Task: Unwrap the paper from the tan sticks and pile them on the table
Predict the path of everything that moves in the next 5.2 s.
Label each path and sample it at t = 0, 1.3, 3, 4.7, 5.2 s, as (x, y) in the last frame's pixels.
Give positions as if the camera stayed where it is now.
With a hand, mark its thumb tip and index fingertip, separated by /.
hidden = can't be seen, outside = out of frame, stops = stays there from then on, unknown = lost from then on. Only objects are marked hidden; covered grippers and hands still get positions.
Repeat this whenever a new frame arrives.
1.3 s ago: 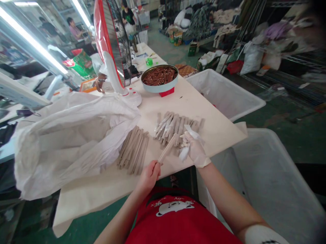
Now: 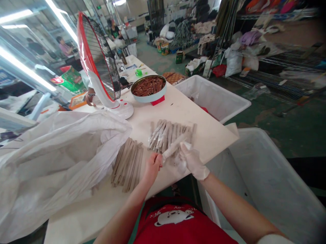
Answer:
bunch of white paper wrappers: (183, 153) (174, 151) (181, 148) (182, 151) (189, 147)
tan stick: hidden hidden (158, 153) (162, 156) (165, 163)
left hand: (162, 153)/(163, 157) (138, 172)/(138, 170) (160, 163)/(158, 170) (154, 169)/(157, 174) (153, 177)/(159, 183)
right hand: (180, 145)/(176, 147) (167, 151)/(171, 154) (172, 145)/(168, 145) (177, 144)/(177, 145) (181, 145)/(183, 145)

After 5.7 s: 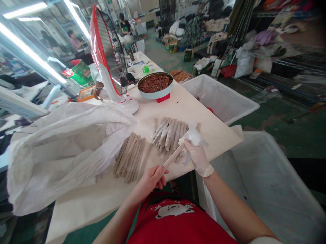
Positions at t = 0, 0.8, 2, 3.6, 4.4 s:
bunch of white paper wrappers: (192, 139) (191, 143) hidden hidden (204, 148)
tan stick: (173, 157) (172, 155) (180, 138) hidden hidden
left hand: (164, 165)/(168, 173) (162, 163)/(165, 172) (167, 150)/(167, 155) (146, 165)/(145, 163) (166, 169)/(170, 167)

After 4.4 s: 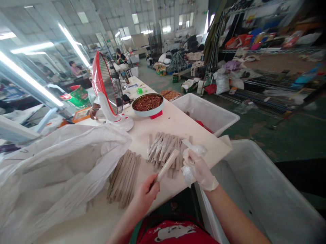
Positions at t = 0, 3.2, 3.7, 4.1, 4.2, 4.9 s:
bunch of white paper wrappers: (192, 160) hidden (190, 171) (194, 157) (195, 155) (184, 161)
tan stick: (168, 165) (181, 153) (182, 164) (160, 143) (161, 142) hidden
left hand: (159, 183)/(162, 181) (168, 176)/(164, 167) (175, 174)/(173, 179) (156, 147)/(158, 150) (157, 145)/(159, 148) (175, 163)/(174, 167)

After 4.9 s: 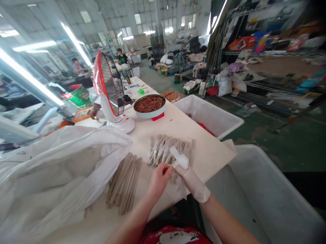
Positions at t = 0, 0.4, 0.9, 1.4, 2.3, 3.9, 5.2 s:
bunch of white paper wrappers: (181, 165) (174, 167) (183, 166) (181, 178) (183, 187) hidden hidden
left hand: (171, 168)/(170, 172) (166, 176)/(163, 174) (173, 171)/(171, 175) (178, 178)/(175, 183) (168, 178)/(165, 185) unknown
right hand: (174, 166)/(171, 165) (166, 171)/(166, 169) (174, 173)/(172, 164) unknown

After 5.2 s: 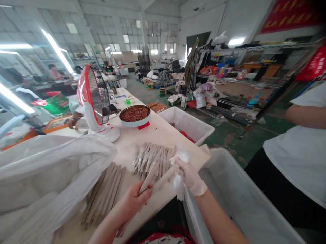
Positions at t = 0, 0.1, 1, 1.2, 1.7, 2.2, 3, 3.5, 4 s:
bunch of white paper wrappers: hidden (181, 172) (174, 168) (172, 171) (164, 170) (160, 165) (161, 158) hidden hidden
tan stick: (164, 178) (164, 179) (157, 178) (163, 167) (157, 165) (143, 156) hidden hidden hidden
tan stick: (148, 178) (147, 180) (149, 179) (148, 180) (146, 176) (137, 159) (147, 163) (144, 162) (150, 160)
tan stick: (138, 199) (137, 199) (143, 189) (145, 187) (143, 182) (135, 164) (144, 167) (142, 170) (143, 170)
left hand: (152, 191)/(151, 191) (151, 191)/(150, 191) (148, 190)/(148, 190) (151, 186)/(149, 191) (148, 183)/(145, 189) (139, 166)/(139, 170) (149, 172)/(148, 174) (149, 170)/(147, 170) (147, 168)/(148, 172)

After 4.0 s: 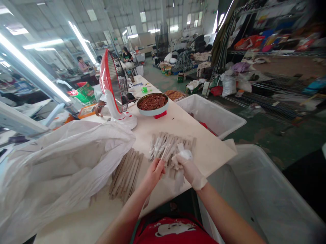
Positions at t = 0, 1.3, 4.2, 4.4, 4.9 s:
bunch of white paper wrappers: hidden (187, 157) (181, 155) (180, 155) (177, 155)
tan stick: (167, 153) (172, 161) hidden hidden hidden
tan stick: (160, 163) (152, 175) (149, 178) (147, 175) (166, 159)
left hand: (164, 161)/(165, 165) (164, 170)/(160, 175) (162, 170)/(159, 170) (162, 167)/(159, 166) (156, 172)/(154, 181)

